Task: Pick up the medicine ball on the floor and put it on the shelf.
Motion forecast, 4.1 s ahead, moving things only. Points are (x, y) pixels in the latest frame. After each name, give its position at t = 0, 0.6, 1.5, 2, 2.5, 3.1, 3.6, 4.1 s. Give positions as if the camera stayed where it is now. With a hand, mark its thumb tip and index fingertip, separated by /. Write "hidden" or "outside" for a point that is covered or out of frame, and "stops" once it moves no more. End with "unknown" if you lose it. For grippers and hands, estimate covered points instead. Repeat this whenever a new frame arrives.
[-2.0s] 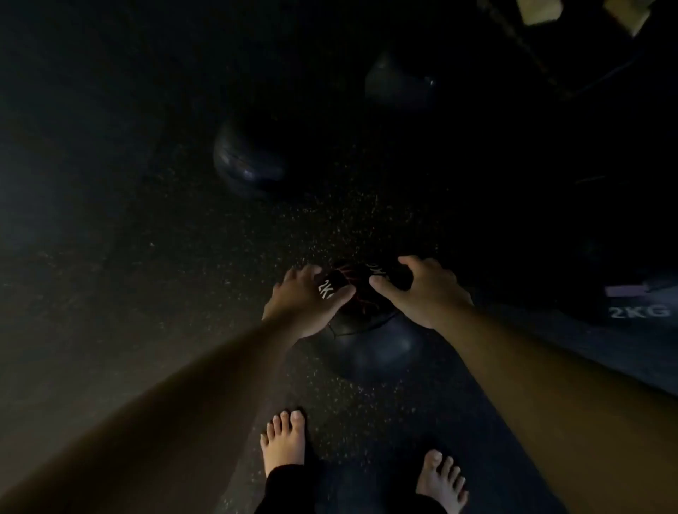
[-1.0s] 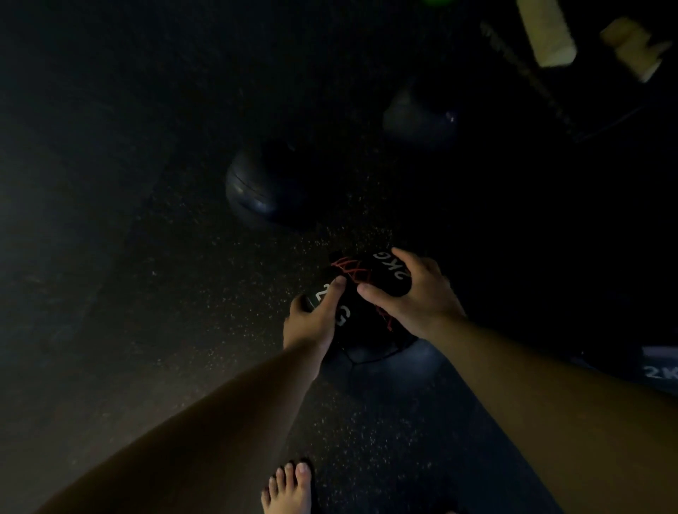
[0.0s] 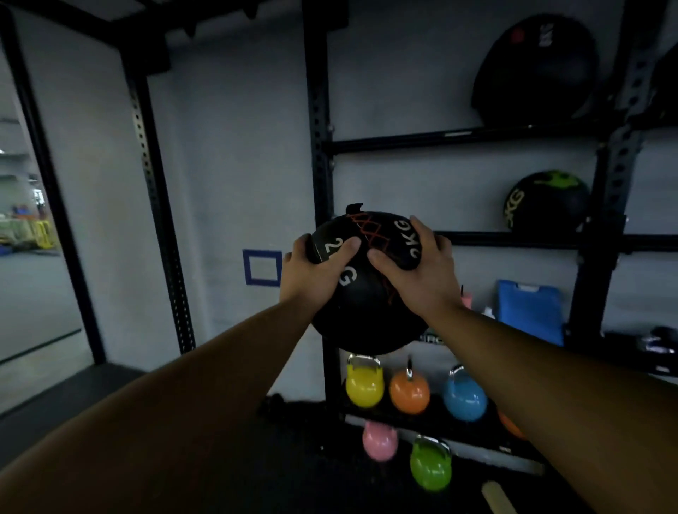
black 2KG medicine ball with red laces: (370, 282) (383, 216) (362, 214) stops
left hand: (356, 240)/(322, 236) (377, 188)/(354, 187) (353, 199)/(350, 191) (360, 234)/(351, 236) (352, 266)/(332, 266) (247, 378)/(226, 375) outside outside
right hand: (372, 253)/(413, 215) (383, 196)/(405, 175) (357, 198)/(366, 190) (367, 236)/(373, 229) (381, 265)/(386, 265) (325, 362)/(337, 360) outside outside

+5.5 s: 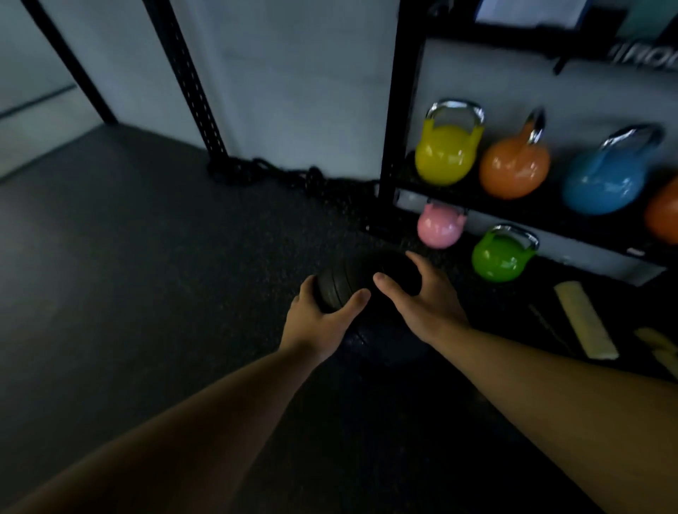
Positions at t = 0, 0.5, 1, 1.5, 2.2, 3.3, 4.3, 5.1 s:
small plain black medicine ball: (371, 307) hidden hidden hidden outside outside stops

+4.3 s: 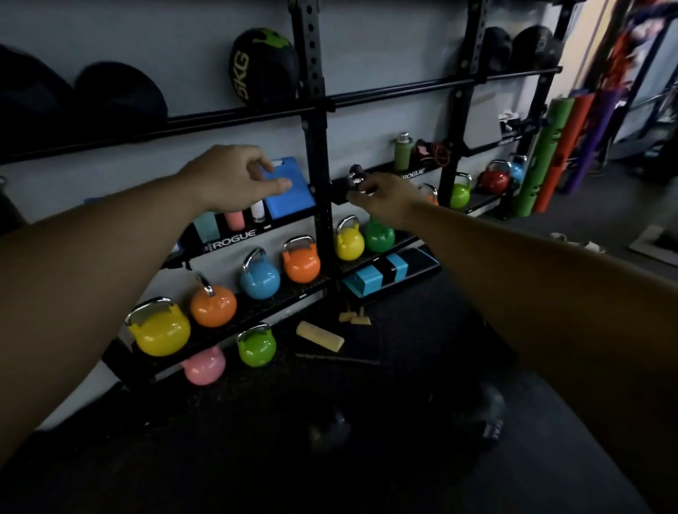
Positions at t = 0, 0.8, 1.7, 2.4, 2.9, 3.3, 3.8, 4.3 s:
small plain black medicine ball: (326, 429) (326, 429) (323, 420) (311, 366) (263, 248) (198, 109) (186, 54) (198, 78)
left hand: (291, 184)/(275, 176) (320, 314)/(304, 317) (316, 399)/(305, 416) (306, 354)/(296, 362) (261, 233)/(249, 239) (202, 85)/(185, 94) (181, 27)/(154, 29) (188, 70)/(179, 62)
right hand: (345, 193)/(358, 193) (346, 309)/(350, 306) (319, 406)/(329, 395) (311, 357)/(319, 342) (270, 237)/(280, 222) (212, 93)/(235, 75) (190, 36)/(209, 13) (188, 66)/(181, 57)

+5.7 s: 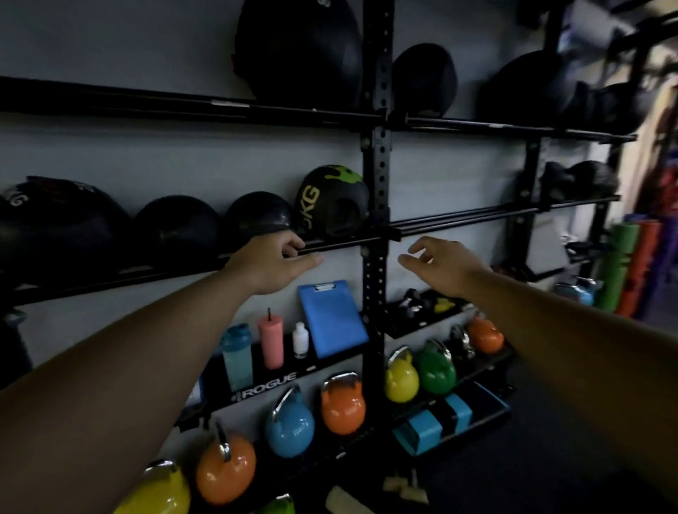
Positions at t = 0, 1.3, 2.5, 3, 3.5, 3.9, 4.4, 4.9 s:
black 2KG medicine ball with purple tag: hidden outside outside outside outside (587, 334) (570, 98) (295, 2)
left hand: (330, 255)/(312, 249) outside outside outside (582, 503)/(536, 491) (555, 301)/(511, 299) (500, 18)/(402, 31) outside
right hand: (405, 255)/(414, 255) outside outside outside outside/(625, 493) (605, 320)/(591, 282) (547, 69)/(529, 21) outside

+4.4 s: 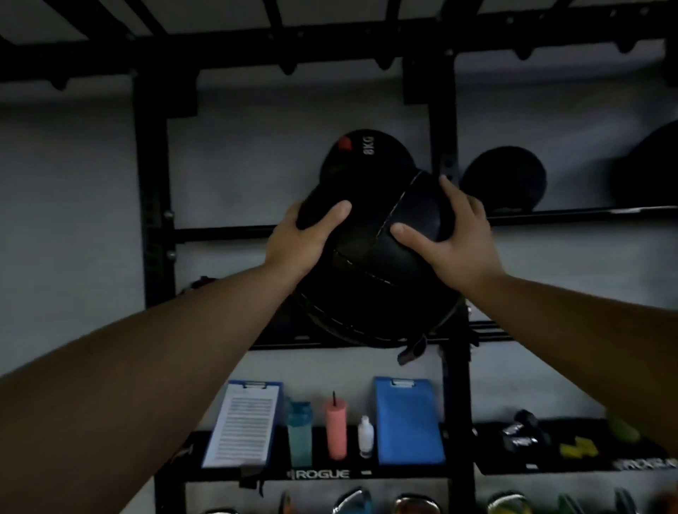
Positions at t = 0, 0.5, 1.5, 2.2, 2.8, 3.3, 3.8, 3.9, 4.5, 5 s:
black 2KG medicine ball with purple tag: (378, 254) (259, 198) (196, 206) (185, 205) hidden hidden hidden hidden hidden hidden
left hand: (342, 198)/(322, 200) (247, 162)/(237, 156) (190, 193)/(181, 170) (214, 204)/(215, 196) (384, 273)/(382, 267) unknown
right hand: (391, 225)/(435, 171) (274, 176)/(315, 140) (222, 168)/(228, 165) (247, 203)/(260, 198) (457, 282)/(478, 293) unknown

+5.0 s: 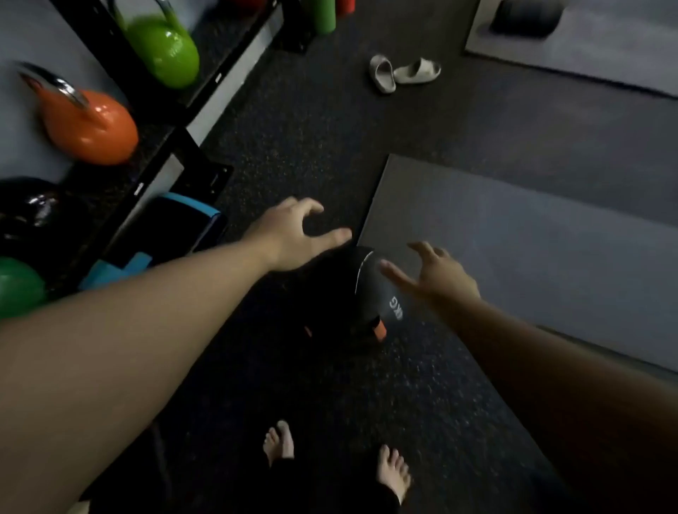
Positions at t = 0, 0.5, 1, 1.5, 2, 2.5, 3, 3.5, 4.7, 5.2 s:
black 4KG medicine ball with orange tags: (353, 298) (356, 298) (355, 298) (346, 304) (305, 247) hidden hidden hidden hidden hidden
left hand: (356, 231)/(325, 216) (334, 270)/(316, 269) (330, 270)/(312, 273) (318, 281)/(308, 280) (260, 220)/(244, 214) unknown
right hand: (375, 260)/(406, 242) (370, 275)/(396, 270) (369, 277)/(397, 269) (358, 281)/(386, 271) (315, 212)/(354, 193) unknown

